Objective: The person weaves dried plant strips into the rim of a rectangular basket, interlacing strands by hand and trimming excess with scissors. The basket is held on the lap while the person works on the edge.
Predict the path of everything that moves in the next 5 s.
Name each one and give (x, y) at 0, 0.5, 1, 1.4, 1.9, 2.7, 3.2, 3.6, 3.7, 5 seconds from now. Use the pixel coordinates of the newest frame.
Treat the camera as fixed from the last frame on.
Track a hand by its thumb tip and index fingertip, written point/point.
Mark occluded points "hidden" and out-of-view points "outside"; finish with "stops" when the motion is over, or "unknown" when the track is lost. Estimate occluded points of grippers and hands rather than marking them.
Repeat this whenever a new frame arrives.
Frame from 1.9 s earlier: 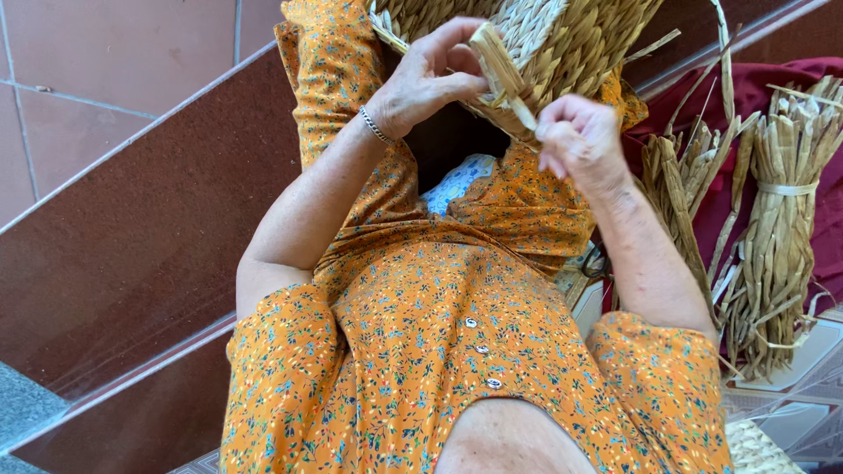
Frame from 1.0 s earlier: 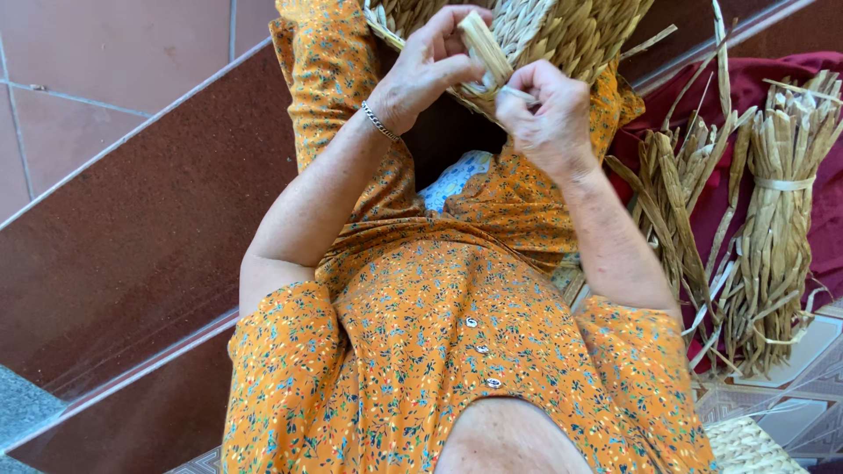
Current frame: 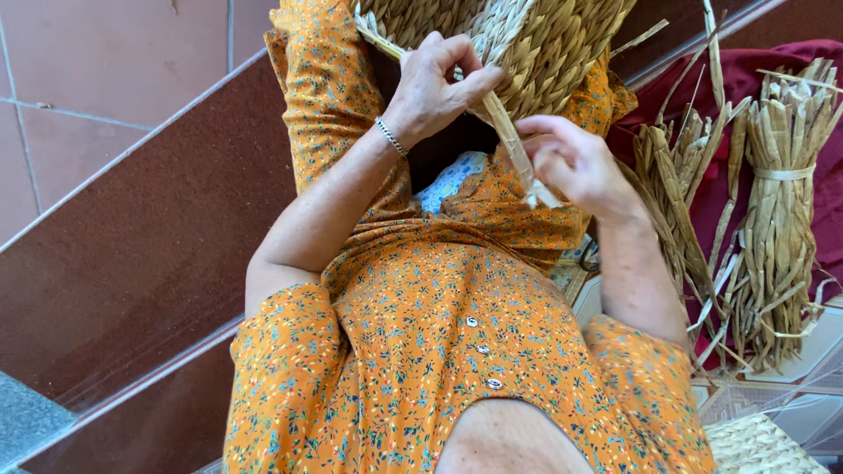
rectangular woven basket: (498, 37) (496, 43) (498, 64) (531, 86) (522, 73) (602, 66) (510, 36) (544, 0) outside outside
flat dried plant strip: (514, 147) (496, 153) (505, 151) (524, 179) (591, 158) (570, 94) (406, 18) (475, 27) (546, 34) hidden
left hand: (492, 77)/(471, 74) (486, 98)/(477, 82) (483, 87)/(473, 71) (511, 158)/(552, 133) (574, 161)/(568, 150) (568, 92)/(596, 74) (425, 28)/outside (491, 35)/(493, 26) (536, 44)/(541, 25) unknown
right hand: (534, 158)/(522, 133) (486, 156)/(502, 174) (518, 206)/(510, 217) (527, 225)/(522, 236) (642, 214)/(627, 210) (609, 218)/(613, 222) (482, 123)/(561, 52) (542, 98)/(636, 32) (575, 90)/(675, 22) outside

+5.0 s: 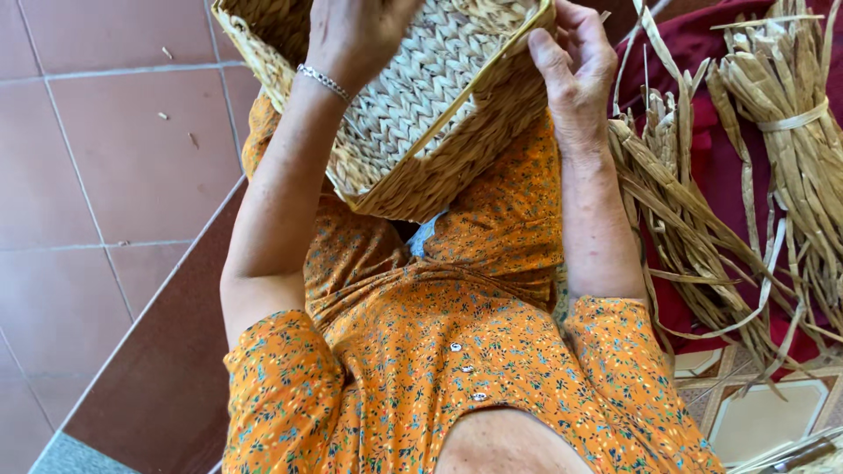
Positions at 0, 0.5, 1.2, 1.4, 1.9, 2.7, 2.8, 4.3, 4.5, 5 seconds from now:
rectangular woven basket: (395, 86) (382, 90) (374, 86) (373, 83) (371, 81) stops
flat dried plant strip: hidden outside outside outside (482, 3) (480, 6) (484, 5) (553, 80) (569, 78) (493, 6)
right hand: (536, 39)/(546, 9) (522, 45)/(531, 26) (517, 48)/(529, 27) (516, 48)/(529, 25) (510, 55)/(538, 22) (512, 63)/(524, 59) (516, 59)/(525, 62) (563, 95)/(571, 120) (589, 83)/(589, 114) (532, 46)/(535, 25)

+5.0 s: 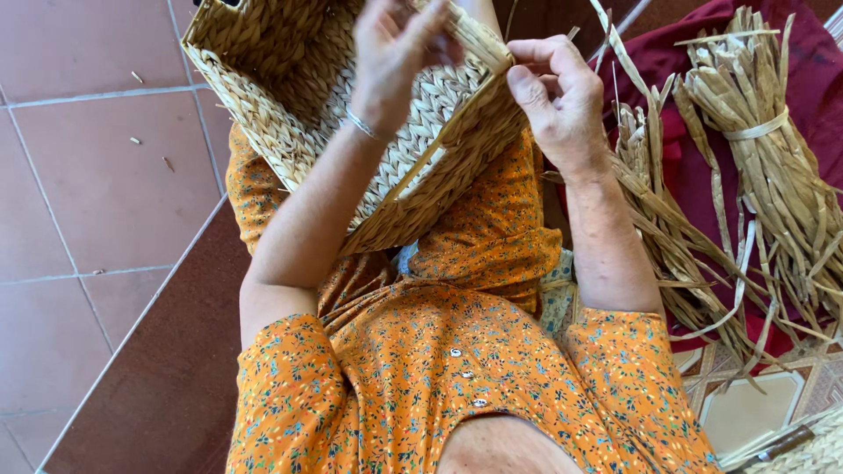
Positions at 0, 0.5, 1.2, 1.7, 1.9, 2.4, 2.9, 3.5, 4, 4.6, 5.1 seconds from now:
flat dried plant strip: (472, 34) (473, 38) (476, 44) (476, 44) (473, 42) (474, 36) (480, 64) (501, 114) (490, 106) (428, 47) (446, 40)
right hand: (511, 71)/(512, 51) (500, 85)/(514, 54) (490, 88)/(506, 54) (476, 85)/(500, 72) (477, 89)/(498, 73) (483, 83)/(497, 75) (517, 97)/(520, 102) (521, 145)/(516, 129) (478, 136)/(488, 156) (492, 63)/(513, 23) (474, 78)/(503, 32)

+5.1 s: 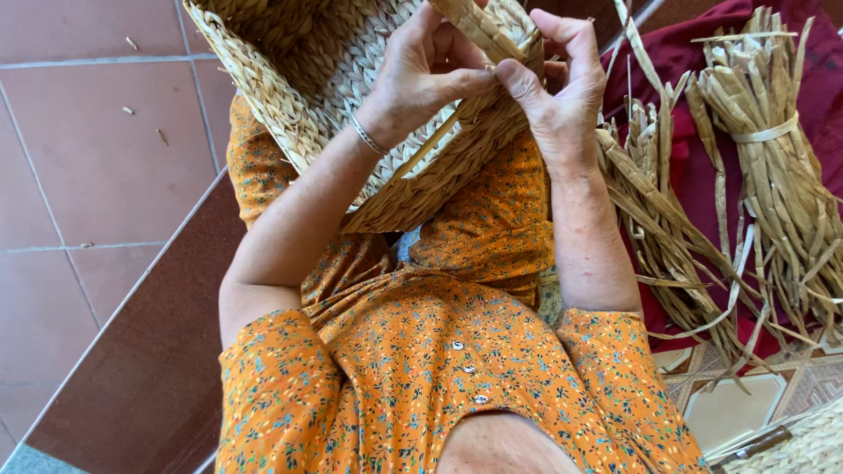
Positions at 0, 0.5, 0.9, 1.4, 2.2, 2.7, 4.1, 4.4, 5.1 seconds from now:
flat dried plant strip: (474, 24) (477, 26) (448, 36) (491, 46) (482, 57) (480, 55) (490, 59) (488, 58) (489, 67)
left hand: (491, 72)/(481, 9) (463, 90)/(466, 73) (464, 105)/(456, 104) (437, 33)/(463, 0) (470, 68)/(468, 52) (471, 74)/(473, 49) (487, 68)/(491, 64) (479, 74)/(495, 48) (480, 83)/(492, 49)
right hand: (501, 66)/(533, 20) (506, 66)/(533, 25) (494, 75)/(519, 35) (494, 90)/(530, 32) (497, 93)/(531, 37) (494, 96)/(536, 40) (494, 90)/(503, 88) (497, 90)/(503, 95) (493, 99)/(506, 98)

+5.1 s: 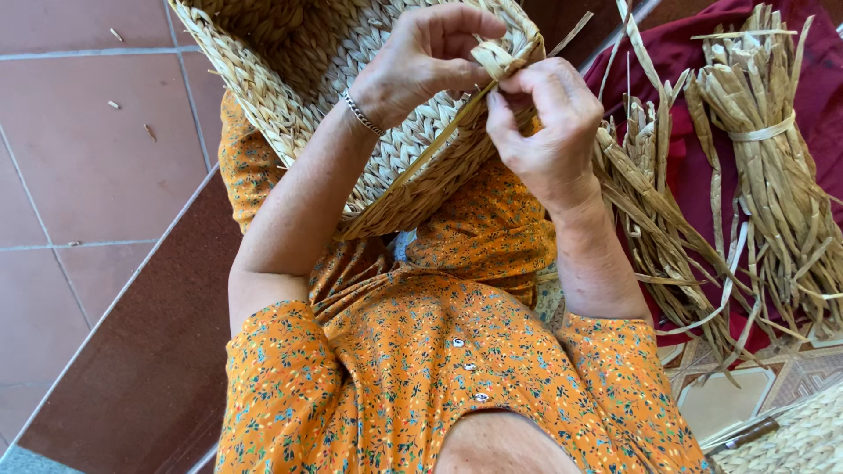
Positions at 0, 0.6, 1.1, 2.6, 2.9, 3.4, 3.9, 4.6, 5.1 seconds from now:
rectangular woven basket: (358, 87) (356, 86) (360, 83) (369, 79) (368, 78) (370, 77) (369, 81) (377, 78) (359, 71)
flat dried plant strip: (494, 59) (501, 72) (506, 100) (513, 105) (519, 110) (453, 57) (443, 55) (484, 83) (498, 119)
left hand: (484, 75)/(496, 40) (480, 92)/(486, 22) (479, 84)/(486, 28) (492, 108)/(518, 66) (491, 112)/(508, 76) (466, 53)/(480, 51) (467, 51)/(473, 48) (460, 102)/(458, 75) (406, 73)/(406, 70)
right hand: (498, 92)/(511, 92) (515, 96)/(523, 97) (533, 126)/(534, 124) (514, 113)/(513, 114) (518, 128)/(522, 155) (489, 81)/(504, 44) (479, 81)/(502, 65) (501, 101)/(493, 100) (641, 163)/(633, 165)

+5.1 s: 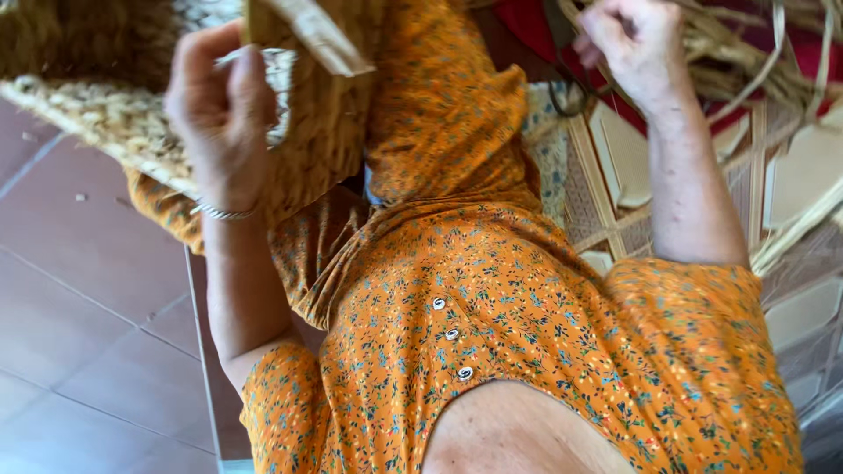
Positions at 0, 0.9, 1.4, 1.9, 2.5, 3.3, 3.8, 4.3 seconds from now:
rectangular woven basket: (198, 72) (260, 90) (252, 94) (261, 88) (222, 88) (219, 78) stops
flat dried plant strip: (323, 37) (323, 37) (323, 37) (323, 37) (337, 86) (267, 24) (281, 31) (285, 6)
dark metal scissors: (574, 87) (550, 85) (404, 54) (404, 38) (568, 6) (534, 151) hidden hidden
left hand: (252, 48)/(252, 43) (333, 70)/(337, 62) (346, 78)/(348, 67) (357, 78)/(352, 82) (358, 73)/(351, 1) outside/(317, 2) (315, 47)/(292, 17) (300, 10)/outside
right hand: (587, 19)/(579, 26) (525, 129)/(551, 47) (454, 100)/(388, 7) (460, 16)/outside (548, 20)/outside (516, 76)/(526, 50) (344, 43)/outside (348, 31)/outside

